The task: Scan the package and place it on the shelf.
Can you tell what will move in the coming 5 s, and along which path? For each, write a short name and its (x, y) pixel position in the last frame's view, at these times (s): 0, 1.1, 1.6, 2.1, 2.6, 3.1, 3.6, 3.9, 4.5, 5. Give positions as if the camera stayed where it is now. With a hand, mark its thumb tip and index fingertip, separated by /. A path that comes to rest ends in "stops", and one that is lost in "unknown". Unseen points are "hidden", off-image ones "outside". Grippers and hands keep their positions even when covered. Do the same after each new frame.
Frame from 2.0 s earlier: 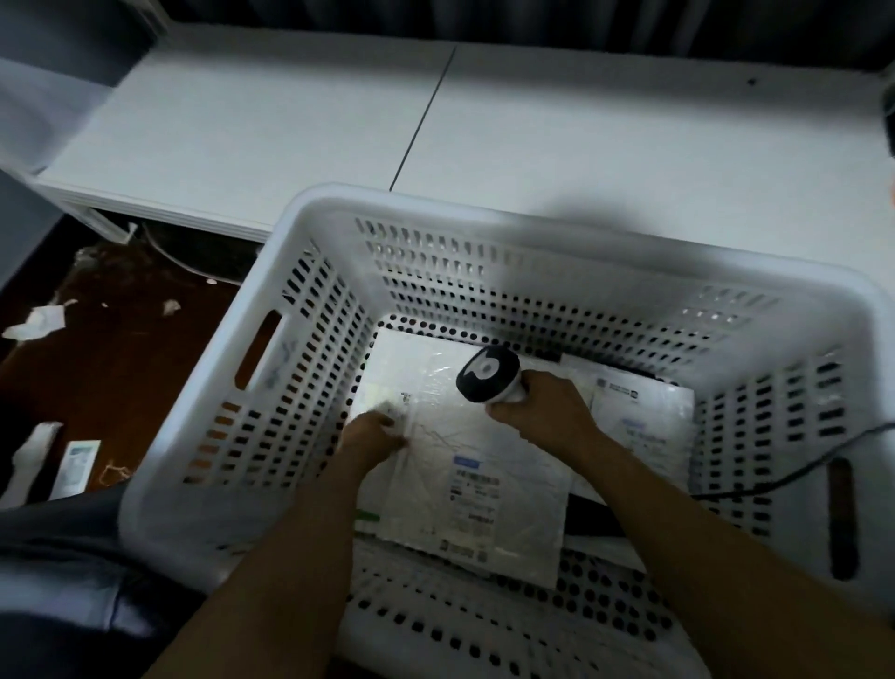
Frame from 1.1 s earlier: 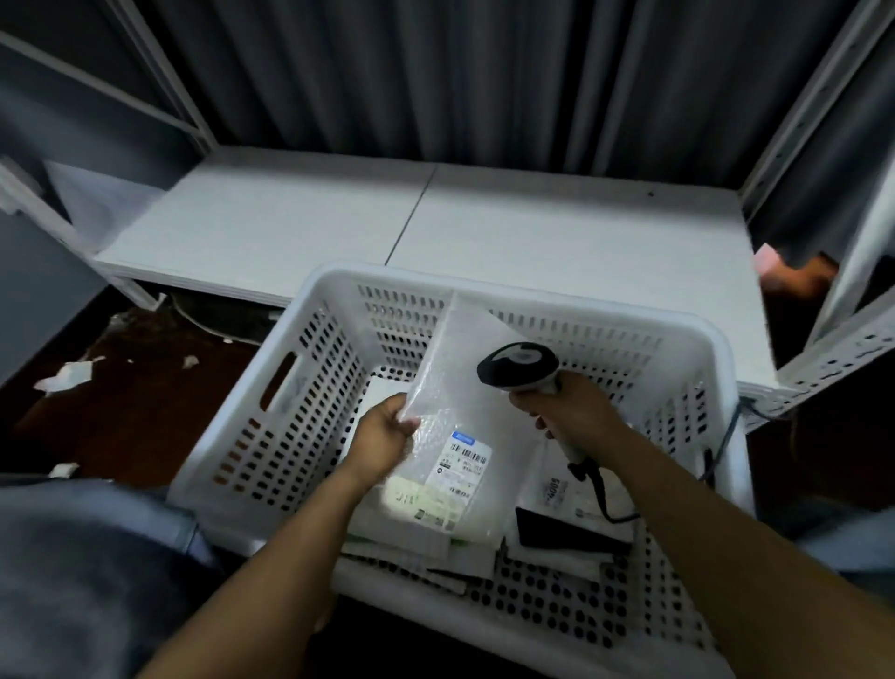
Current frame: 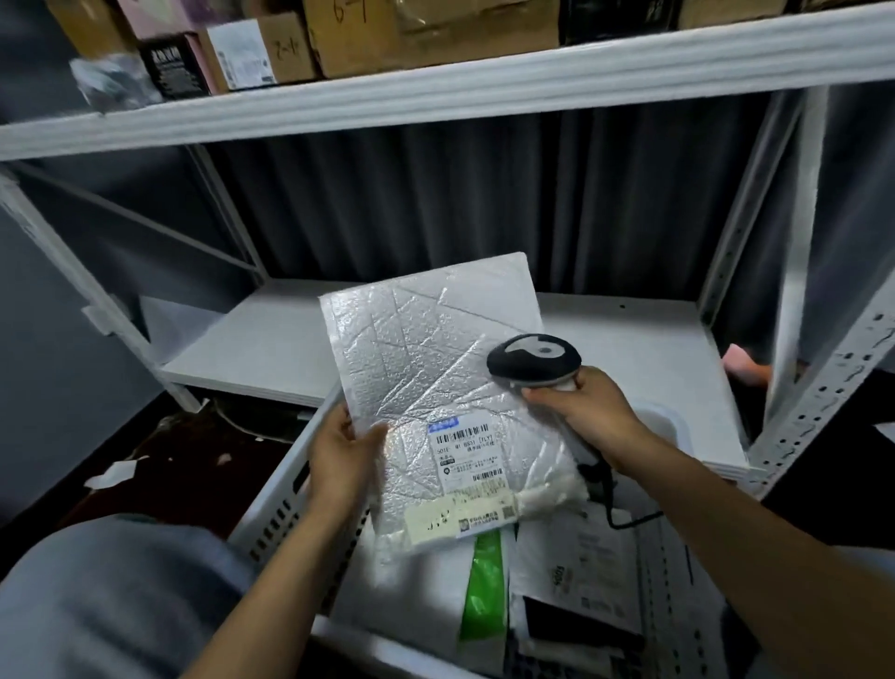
black and gray barcode scanner: (538, 367) (555, 368) (684, 302) (712, 311) (704, 318) (576, 379) (472, 445) (456, 447) (476, 431) (522, 381)
silver padded mailer: (447, 399) (426, 360) (531, 304) (605, 352) (608, 363) (621, 357) stops
plain white padded mailer: (406, 591) (406, 591) (406, 591) (406, 591) (406, 591) (406, 591) (427, 536) (423, 543) (454, 508) (491, 449)
left hand: (383, 422)/(375, 399) (383, 384)/(374, 382) (493, 328)/(485, 312) (564, 324)/(559, 319) (560, 337)/(553, 327) (485, 416)/(492, 404) (394, 542)/(372, 532) (409, 570)/(398, 565) (424, 517)/(420, 508) (412, 459)/(410, 436)
right hand: (522, 392)/(525, 377) (548, 396)/(561, 414) (668, 321)/(674, 331) (705, 324)/(711, 336) (700, 333)/(708, 346) (578, 401)/(586, 400) (474, 464)/(489, 470) (456, 463)/(470, 468) (475, 453)/(485, 455) (515, 412)/(508, 385)

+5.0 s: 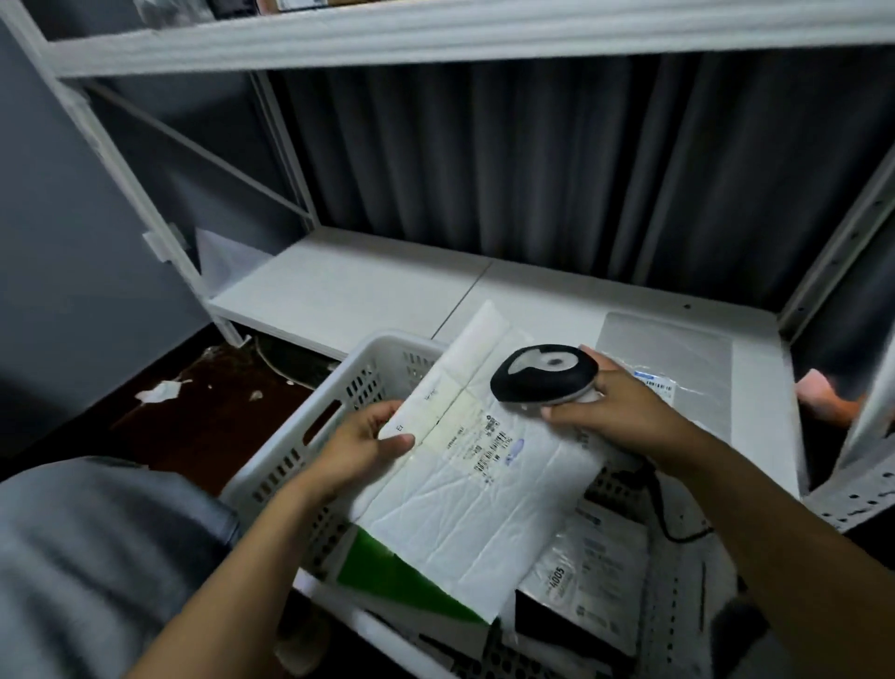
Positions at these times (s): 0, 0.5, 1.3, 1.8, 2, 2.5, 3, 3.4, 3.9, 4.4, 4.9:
black and gray barcode scanner: (547, 381) (613, 320) (584, 341) (586, 342) (588, 342) (622, 317) (769, 297) (778, 309) (761, 318) (641, 369) (599, 425)
plain white padded mailer: (482, 462) (494, 392) (451, 367) (439, 374) (439, 374) (472, 335) (678, 289) (706, 327) (705, 328) (681, 340) (681, 340)
left hand: (416, 440)/(420, 414) (391, 397)/(366, 356) (379, 385)/(374, 362) (361, 385)/(355, 366) (361, 386)/(355, 366) (391, 365)/(388, 348) (590, 324)/(578, 311) (634, 357)/(618, 358) (643, 390)/(645, 387) (569, 450)/(575, 435) (540, 574)/(532, 517)
right hand: (532, 414)/(530, 383) (588, 346)/(594, 330) (571, 367)/(586, 384) (573, 369)/(585, 386) (575, 369)/(586, 385) (607, 342)/(619, 361) (753, 319)/(761, 332) (769, 327)/(781, 343) (751, 336)/(766, 351) (641, 390)/(653, 404) (608, 444)/(633, 447)

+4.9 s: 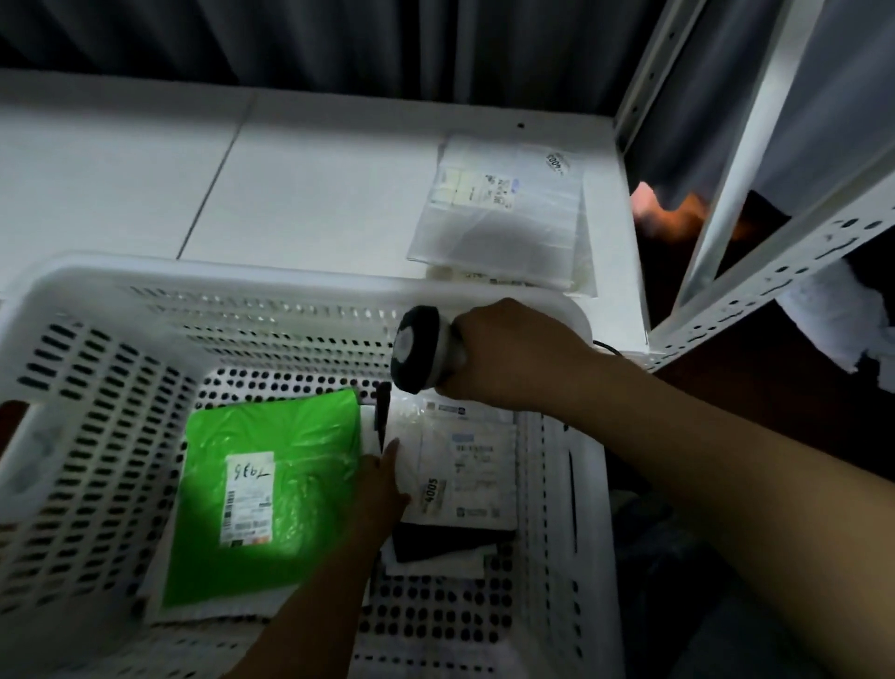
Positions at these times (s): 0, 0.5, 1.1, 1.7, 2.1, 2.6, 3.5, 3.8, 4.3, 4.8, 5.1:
black and gray barcode scanner: (424, 350) (402, 341) (369, 266) (371, 271) (417, 213) (485, 147) (388, 197) (319, 363) (280, 405) (280, 373) (268, 392)
small white mailer with red-marked label: (453, 459) (410, 449) (296, 350) (288, 360) (304, 324) (348, 162) (346, 213) stops
green plastic mailer: (266, 494) (266, 494) (266, 494) (266, 494) (266, 494) (266, 494) (266, 494) (266, 494) (288, 493) (258, 473) (149, 479)
left hand: (411, 493)/(390, 434) (359, 466)/(362, 458) (153, 414)/(157, 392) (149, 412)/(142, 384) (170, 377)/(170, 351) (270, 189)/(269, 172) (229, 258)/(228, 230) (238, 473)/(229, 446) (246, 503)/(211, 482) (197, 482)/(196, 469) (92, 457)/(97, 457)
right hand: (442, 370)/(473, 373) (414, 369)/(455, 365) (383, 325)/(406, 310) (396, 325)/(428, 320) (427, 276)/(451, 270) (473, 186)/(486, 197) (392, 235)/(418, 240) (326, 393)/(357, 386) (278, 423)/(305, 418) (283, 409)/(308, 404) (267, 448)/(299, 412)

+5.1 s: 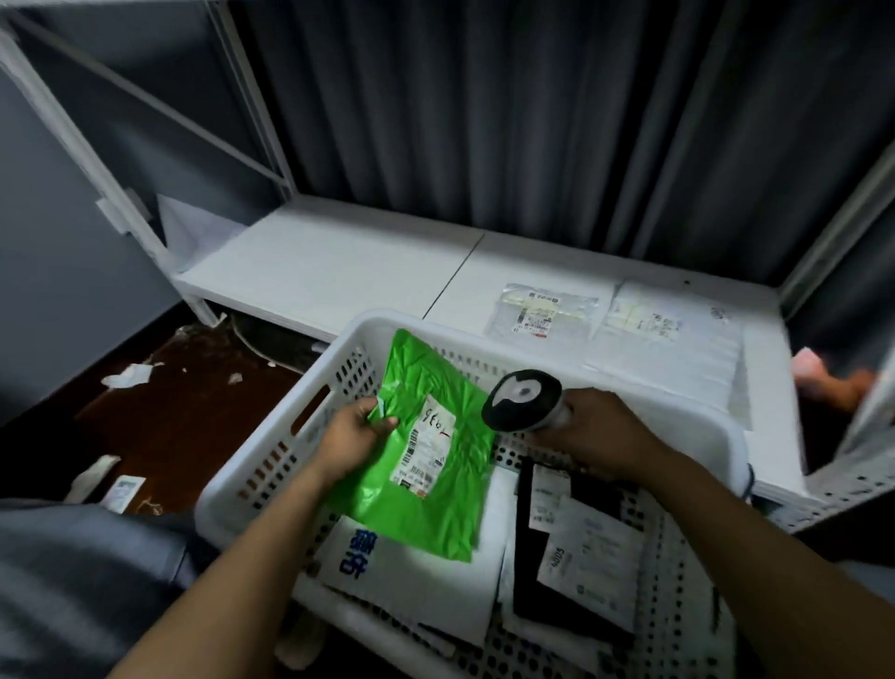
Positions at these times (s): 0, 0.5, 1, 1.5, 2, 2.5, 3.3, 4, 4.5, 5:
black and gray barcode scanner: (527, 403) (597, 372) (611, 340) (658, 313) (871, 281) (867, 303) (691, 304) (474, 425) (478, 425) (523, 398)
green plastic mailer: (417, 445) (474, 382) (485, 367) (529, 328) (710, 291) (696, 342) (688, 350) stops
white mailer with blue lettering: (420, 567) (420, 567) (420, 567) (420, 567) (420, 567) (420, 567) (420, 567) (430, 523) (427, 511) (424, 442)
left hand: (395, 421)/(400, 421) (425, 331)/(436, 293) (432, 318)/(448, 281) (460, 290)/(468, 249) (634, 263)/(635, 242) (653, 316)/(619, 291) (512, 360)/(520, 341) (382, 512)/(366, 497) (378, 497)/(367, 481) (385, 413)/(393, 414)
right hand: (524, 433)/(536, 423) (593, 414)/(615, 407) (600, 378)/(632, 379) (649, 356)/(679, 357) (850, 299)/(852, 313) (840, 316)/(857, 329) (676, 335)/(689, 342) (474, 440)/(487, 444) (478, 441)/(491, 450) (525, 439)/(512, 389)

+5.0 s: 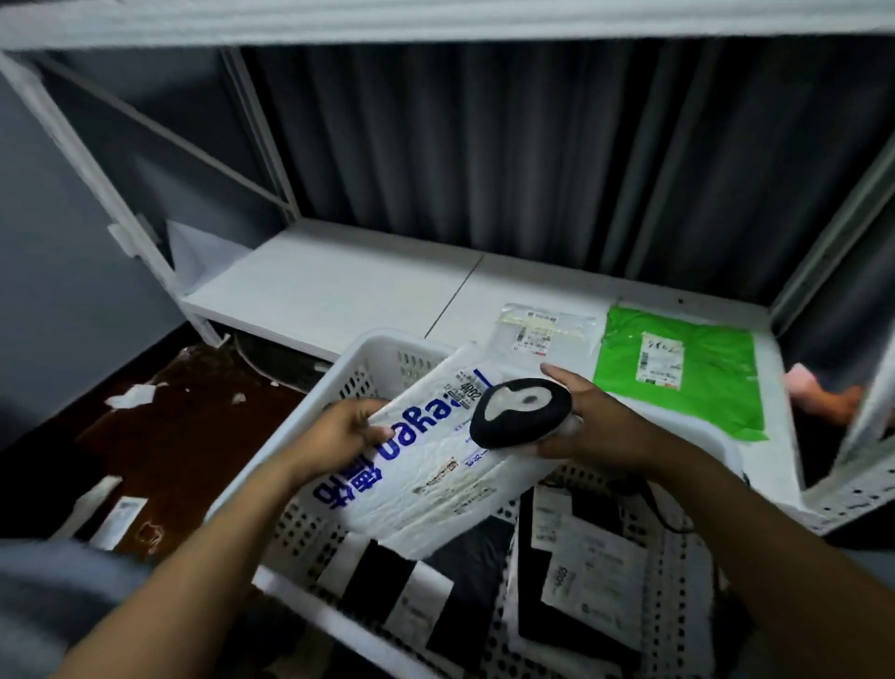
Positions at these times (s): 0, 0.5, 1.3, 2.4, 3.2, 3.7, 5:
black and gray barcode scanner: (524, 414) (655, 317) (604, 336) (715, 289) (831, 305) (695, 333) (602, 406)
white mailer with blue lettering: (434, 455) (510, 372) (452, 268) (510, 292) (692, 366) stops
black plastic mailer: (566, 567) (566, 567) (566, 567) (566, 567) (566, 567) (566, 567) (562, 519)
left hand: (392, 430)/(400, 431) (368, 334)/(324, 284) (370, 327)/(362, 312) (442, 323)/(439, 311) (634, 343)/(619, 335) (585, 367)/(595, 353) (518, 522)/(532, 511)
right hand: (527, 454)/(514, 406) (624, 353)/(631, 324) (580, 358)/(590, 382) (687, 311)/(702, 330) (810, 319)/(816, 331) (689, 357)/(699, 365) (601, 424)/(625, 435)

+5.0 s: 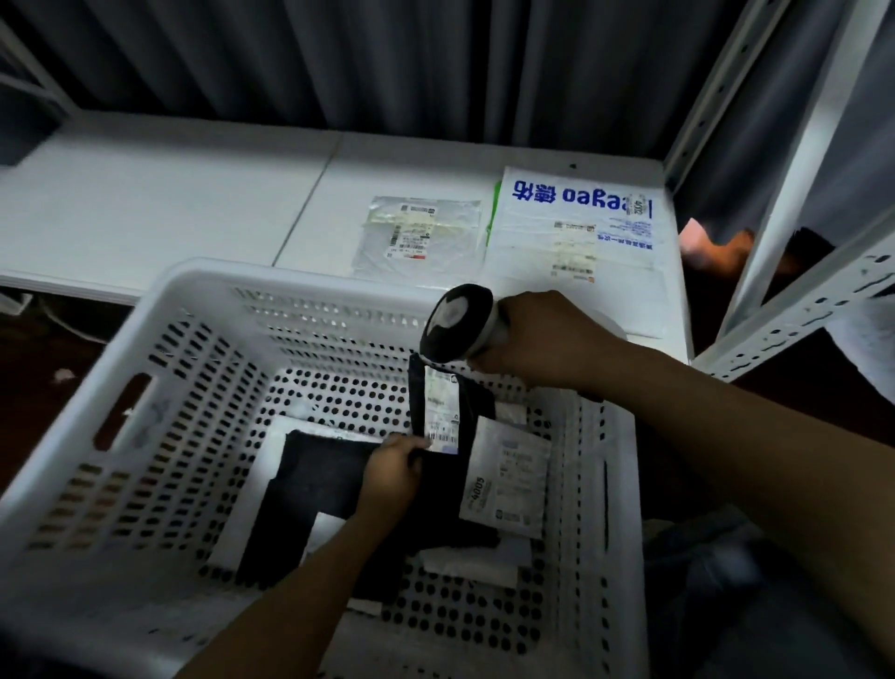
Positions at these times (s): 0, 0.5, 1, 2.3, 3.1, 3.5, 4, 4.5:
black and gray barcode scanner: (463, 326) (417, 315) (364, 287) (357, 283) (523, 160) (505, 165) (439, 217) (344, 383)
black plastic mailer: (447, 455) (313, 374) (246, 357) (196, 340) (351, 206) (409, 225) (398, 239) (398, 239)
left hand: (410, 459)/(425, 442) (244, 402)/(253, 383) (179, 415)/(142, 345) (152, 370)/(140, 331) (301, 205)/(298, 190) (377, 212)/(377, 203) (334, 227)/(335, 205) (280, 472)/(284, 434)
right hand: (463, 351)/(495, 357) (421, 363)/(416, 344) (321, 368)/(320, 306) (336, 322)/(362, 364) (504, 186)/(513, 201) (493, 184)/(508, 195) (439, 248)/(457, 244) (347, 408)/(366, 399)

